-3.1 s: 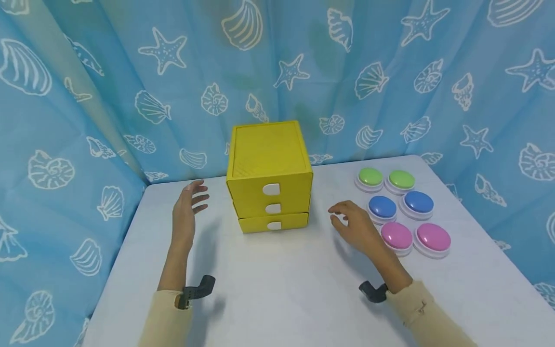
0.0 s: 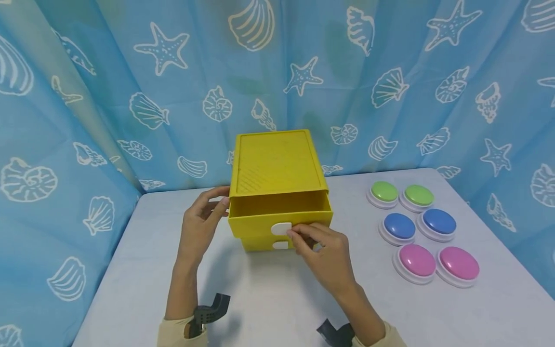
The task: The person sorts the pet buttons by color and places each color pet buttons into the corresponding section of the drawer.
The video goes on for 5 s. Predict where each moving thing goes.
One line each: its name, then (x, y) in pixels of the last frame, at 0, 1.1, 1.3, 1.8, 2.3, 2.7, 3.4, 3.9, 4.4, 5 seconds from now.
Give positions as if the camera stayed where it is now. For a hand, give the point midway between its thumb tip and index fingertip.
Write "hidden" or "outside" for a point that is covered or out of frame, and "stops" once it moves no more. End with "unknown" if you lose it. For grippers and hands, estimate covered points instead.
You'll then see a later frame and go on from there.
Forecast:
yellow top drawer with white handle: (280, 217) (281, 221) (281, 223) (282, 227) stops
pink pet button: (415, 262) (415, 262) (415, 262) (415, 262) (415, 262) (415, 262) (415, 259) (416, 260) (411, 258) (406, 250)
right hand: (294, 232) (295, 242) (295, 245) (298, 254) (300, 259) (334, 262) (416, 255) (418, 258) (414, 256) (410, 248)

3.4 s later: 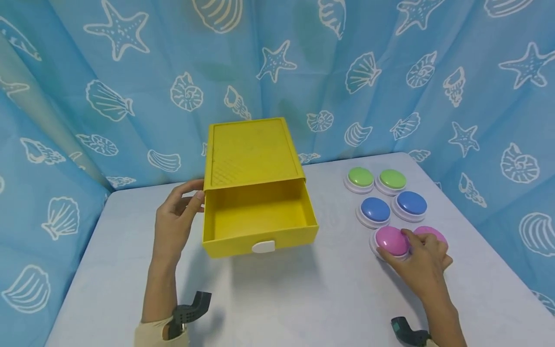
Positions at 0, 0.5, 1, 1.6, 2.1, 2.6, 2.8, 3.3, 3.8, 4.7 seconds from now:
pink pet button: (390, 242) (391, 242) (386, 241) (382, 233) (380, 224) (380, 216) (379, 212) (372, 203) (356, 201) (308, 195)
right hand: (391, 237) (393, 240) (389, 239) (385, 232) (385, 223) (383, 216) (382, 214) (377, 206) (362, 203) (314, 198)

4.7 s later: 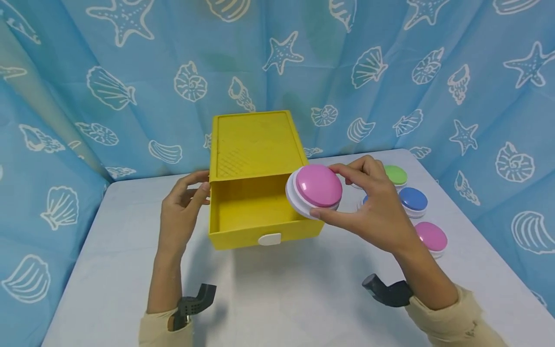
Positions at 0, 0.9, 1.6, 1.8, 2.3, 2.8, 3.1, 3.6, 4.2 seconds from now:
pink pet button: (315, 190) (265, 193) (248, 214) stops
right hand: (323, 193) (273, 196) (273, 193) (298, 196) (366, 210) (414, 221) (425, 230) (429, 237) (432, 239)

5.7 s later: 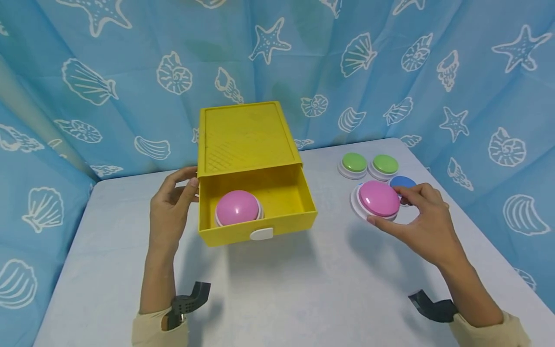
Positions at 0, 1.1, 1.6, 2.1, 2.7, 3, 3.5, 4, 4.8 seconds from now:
pink pet button: (376, 200) (345, 185) (320, 181) (290, 182) (281, 194) (281, 195) (280, 194) stops
right hand: (382, 205) (352, 188) (328, 184) (300, 186) (311, 198) (308, 204) (307, 206) (311, 215) (274, 235)

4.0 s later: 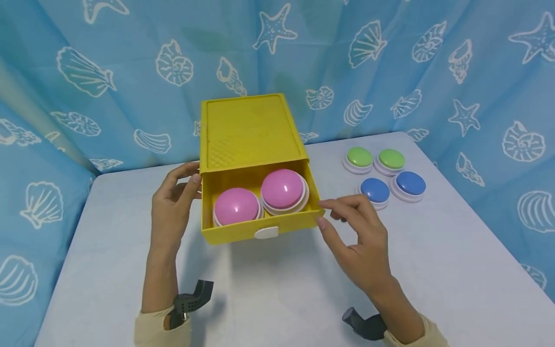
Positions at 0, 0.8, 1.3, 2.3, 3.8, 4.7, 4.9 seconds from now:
yellow top drawer with white handle: (263, 217) (262, 216) (262, 210) (258, 198) (256, 180) stops
right hand: (318, 214) (279, 234) (279, 226) (275, 209) (274, 195) (271, 207) (272, 210)

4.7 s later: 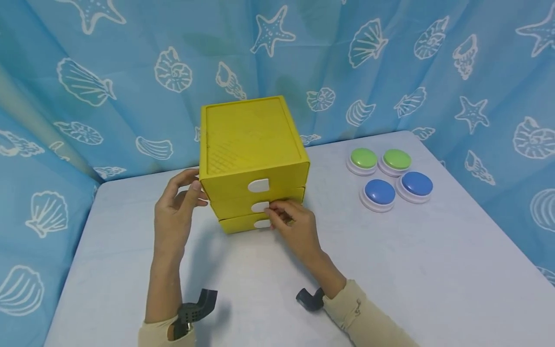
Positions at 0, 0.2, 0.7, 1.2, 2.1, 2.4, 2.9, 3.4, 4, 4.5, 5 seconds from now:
yellow middle drawer with white handle: (258, 206) (260, 209) (260, 212) (261, 215) (262, 224) (263, 226) (264, 231) (266, 236) (267, 238) stops
right hand: (272, 211) (274, 215) (276, 221) (278, 231) (281, 245) (283, 250) (286, 260) (289, 270) (292, 276) (335, 255) (382, 202)

